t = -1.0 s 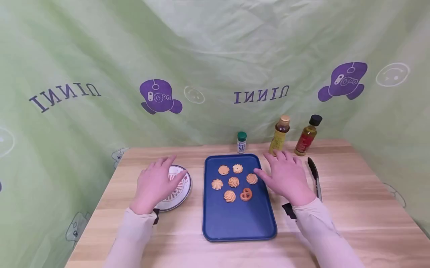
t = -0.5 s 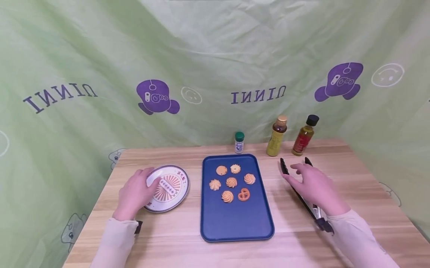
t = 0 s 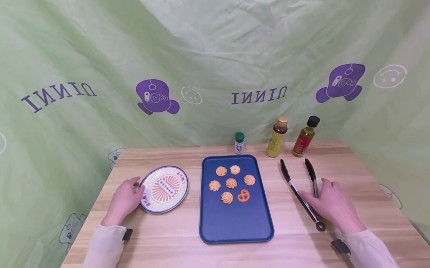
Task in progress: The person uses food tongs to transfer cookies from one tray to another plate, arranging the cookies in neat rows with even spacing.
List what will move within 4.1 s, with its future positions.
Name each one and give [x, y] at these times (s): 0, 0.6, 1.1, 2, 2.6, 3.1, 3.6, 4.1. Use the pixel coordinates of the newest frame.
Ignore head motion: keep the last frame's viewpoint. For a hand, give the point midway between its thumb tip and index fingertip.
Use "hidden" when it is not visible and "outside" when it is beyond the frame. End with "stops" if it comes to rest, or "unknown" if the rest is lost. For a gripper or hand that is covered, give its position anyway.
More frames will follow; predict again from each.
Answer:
black-tipped metal tongs: [304, 192] [303, 193] [303, 192] [288, 175] [262, 179] [244, 179] [242, 179] [240, 179]
right hand: [314, 188] [306, 198] [306, 197] [297, 178] [271, 181] [255, 181] [251, 182] [249, 183]

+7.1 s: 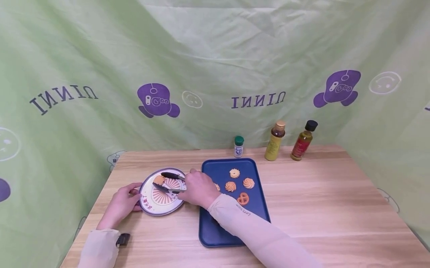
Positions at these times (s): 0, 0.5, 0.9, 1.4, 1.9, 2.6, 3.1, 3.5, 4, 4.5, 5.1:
black-tipped metal tongs: [177, 184] [182, 186] [200, 188] [235, 183] [253, 181] [257, 182] [257, 182] [256, 181] [249, 179] [229, 173] [201, 180]
pale ring cookie: [234, 173] [234, 173] [234, 173] [234, 173] [234, 173] [235, 174] [235, 174] [234, 172] [228, 170] [208, 165] [182, 173]
right hand: [184, 193] [192, 194] [211, 195] [243, 186] [260, 186] [265, 189] [266, 189] [264, 188] [258, 185] [238, 180] [210, 186]

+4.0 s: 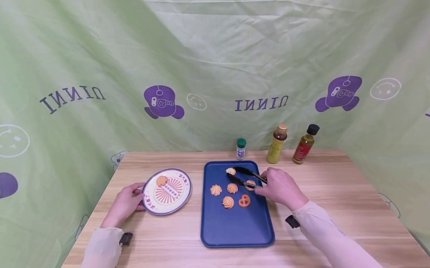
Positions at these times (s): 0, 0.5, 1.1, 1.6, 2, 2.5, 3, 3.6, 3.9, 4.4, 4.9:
black-tipped metal tongs: [251, 180] [231, 174] [203, 180] [193, 183] [190, 184] [189, 184] [197, 184] [229, 191] [237, 192] [241, 195] [236, 198]
pale ring cookie: [230, 171] [211, 166] [185, 174] [175, 178] stops
right hand: [260, 187] [240, 182] [213, 187] [203, 192] [199, 192] [198, 193] [204, 190] [236, 196] [246, 198] [251, 202] [246, 205]

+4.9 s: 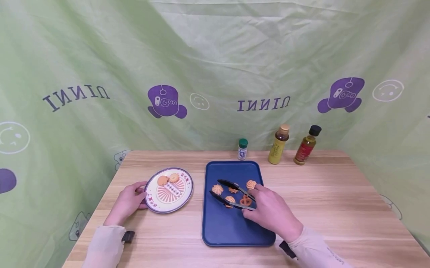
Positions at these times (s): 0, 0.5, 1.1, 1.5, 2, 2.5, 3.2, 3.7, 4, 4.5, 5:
black-tipped metal tongs: [237, 198] [237, 198] [237, 198] [238, 197] [232, 191] [198, 192] [173, 196] [174, 196] [177, 201] [190, 200] [204, 200]
flower-shaped cookie: [217, 190] [217, 189] [217, 189] [217, 188] [211, 181] [177, 184] [157, 191] stops
right hand: [247, 204] [246, 206] [248, 205] [248, 204] [242, 198] [206, 197] [184, 203] [186, 204] [189, 208] [200, 207] [214, 206]

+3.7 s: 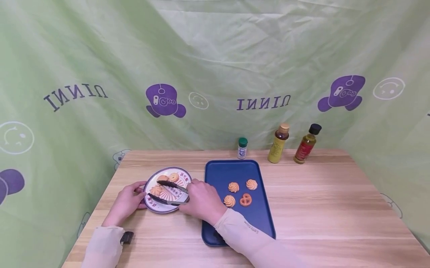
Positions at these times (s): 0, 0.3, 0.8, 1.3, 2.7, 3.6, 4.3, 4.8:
black-tipped metal tongs: [173, 196] [176, 200] [189, 200] [203, 200] [255, 199] [255, 199] [238, 192] [209, 192]
golden swirl cookie: [233, 187] [233, 187] [233, 187] [233, 187] [233, 187] [233, 186] [217, 180] [188, 184]
right hand: [185, 203] [188, 208] [199, 207] [213, 206] [265, 206] [266, 207] [248, 199] [220, 199]

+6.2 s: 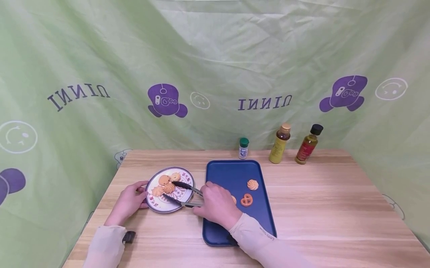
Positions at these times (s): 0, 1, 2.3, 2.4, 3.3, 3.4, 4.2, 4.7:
black-tipped metal tongs: [188, 197] [217, 198] [276, 200] [276, 200] [275, 197] [274, 196] [254, 192] [222, 189]
golden swirl cookie: [253, 185] [253, 185] [253, 185] [253, 185] [253, 182] [252, 182] [232, 178] [200, 180]
right hand: [199, 205] [227, 206] [287, 207] [288, 207] [285, 205] [285, 204] [264, 198] [231, 197]

